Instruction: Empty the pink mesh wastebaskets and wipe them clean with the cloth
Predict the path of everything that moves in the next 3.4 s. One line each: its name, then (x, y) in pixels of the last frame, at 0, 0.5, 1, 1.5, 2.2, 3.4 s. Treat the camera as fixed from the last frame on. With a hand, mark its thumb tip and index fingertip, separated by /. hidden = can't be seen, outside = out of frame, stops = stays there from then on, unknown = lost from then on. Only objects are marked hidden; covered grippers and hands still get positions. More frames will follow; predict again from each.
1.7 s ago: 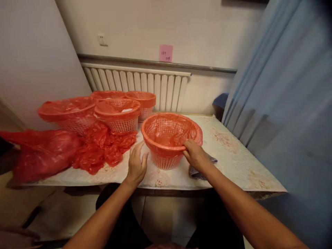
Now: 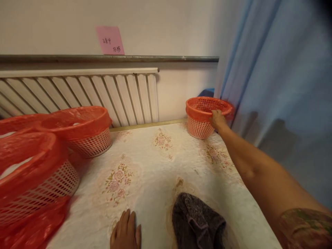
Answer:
left hand: (136, 226)/(135, 213) (135, 228)/(135, 215) (133, 248)/(133, 226) outside outside outside
right hand: (211, 116)/(211, 114) (191, 162)/(187, 154) outside outside outside outside

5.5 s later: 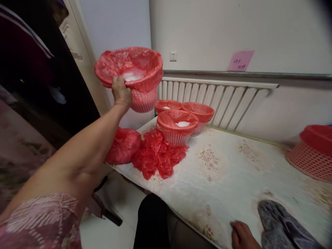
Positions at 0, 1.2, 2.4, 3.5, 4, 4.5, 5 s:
pink mesh wastebasket: (134, 80) (253, 200) (244, 198) (240, 200) stops
red plastic bag with white waste: (130, 69) (255, 186) (246, 180) (253, 184) (244, 175) (237, 169) (237, 167)
left hand: (130, 87)/(128, 84) (239, 210)/(243, 206) (202, 166)/(200, 169) (203, 157)/(202, 157) (196, 145)/(197, 150) unknown
right hand: (234, 231)/(230, 224) outside/(293, 240) (322, 195)/(321, 196) outside/(327, 212) (326, 194)/(318, 198) (304, 175)/(309, 178) (285, 158)/(284, 159)

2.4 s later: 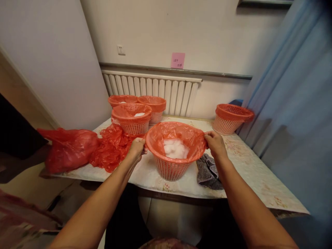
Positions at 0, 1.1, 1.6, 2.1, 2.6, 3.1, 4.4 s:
red plastic bag with white waste: (175, 142) (176, 141) (177, 140) (177, 139) (174, 137) (174, 141) (170, 148)
left hand: (149, 142)/(147, 144) (149, 135)/(146, 134) (145, 128)/(146, 132) unknown
right hand: (204, 136)/(204, 137) (202, 145)/(202, 141) (209, 137)/(207, 140) (204, 131)/(205, 132) (197, 124)/(197, 125) (194, 121)/(195, 122) (185, 165)/(177, 154)

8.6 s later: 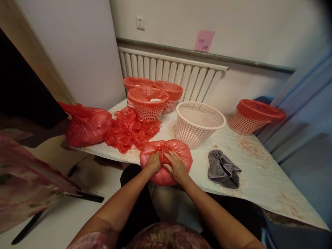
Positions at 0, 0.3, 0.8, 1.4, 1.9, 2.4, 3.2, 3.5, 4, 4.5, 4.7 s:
red plastic bag with white waste: (166, 161) (164, 161) (168, 159) (167, 162) (166, 163) (167, 162) (168, 160) (168, 161) (171, 161) (176, 162) (175, 162)
left hand: (162, 158)/(164, 157) (159, 160)/(161, 161) (160, 157)/(157, 142) (163, 149)/(163, 138) (168, 152)/(166, 157) (169, 162)/(170, 159) (165, 161)/(165, 163) (163, 164)/(165, 166) (156, 156)/(148, 145) (162, 161)/(163, 148) (166, 162)/(167, 150)
right hand: (165, 165)/(165, 154) (163, 158)/(162, 159) (171, 154)/(170, 157) (175, 150)/(174, 153) (172, 152)/(171, 148) (172, 153)/(173, 158) (164, 165)/(163, 162) (163, 182)/(162, 165) (169, 174)/(168, 165) (187, 168)/(195, 158) (181, 169)/(180, 158)

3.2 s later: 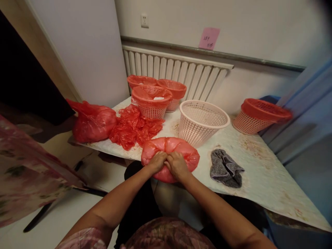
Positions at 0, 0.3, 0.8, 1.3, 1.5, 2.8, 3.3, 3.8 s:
red plastic bag with white waste: (170, 158) (170, 158) (173, 158) (179, 160) (178, 159) (109, 80) (117, 91) (124, 100)
left hand: (167, 159)/(167, 161) (166, 161)/(167, 163) (159, 154)/(151, 142) (164, 158)/(166, 146) (168, 159)/(169, 147) (99, 85)/(96, 80) unknown
right hand: (166, 163)/(166, 160) (166, 179)/(164, 162) (172, 171)/(170, 163) (190, 166)/(197, 156) (183, 166)/(182, 156) (167, 164)/(163, 162) unknown

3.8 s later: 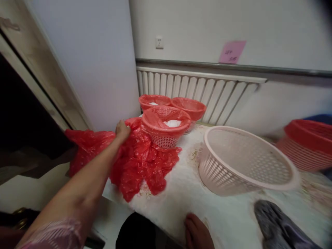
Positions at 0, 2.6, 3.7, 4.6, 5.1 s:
pink mesh wastebasket: (242, 163) hidden (258, 216) (248, 211) (251, 208)
red plastic bag with white waste: (134, 129) (132, 139) stops
gray cloth: (280, 227) (222, 182) (231, 193) (248, 203) (239, 209)
right hand: (192, 228)/(184, 222) (240, 200)/(226, 195) (272, 225)/(264, 200) (331, 244)/(321, 228) outside/(284, 248)

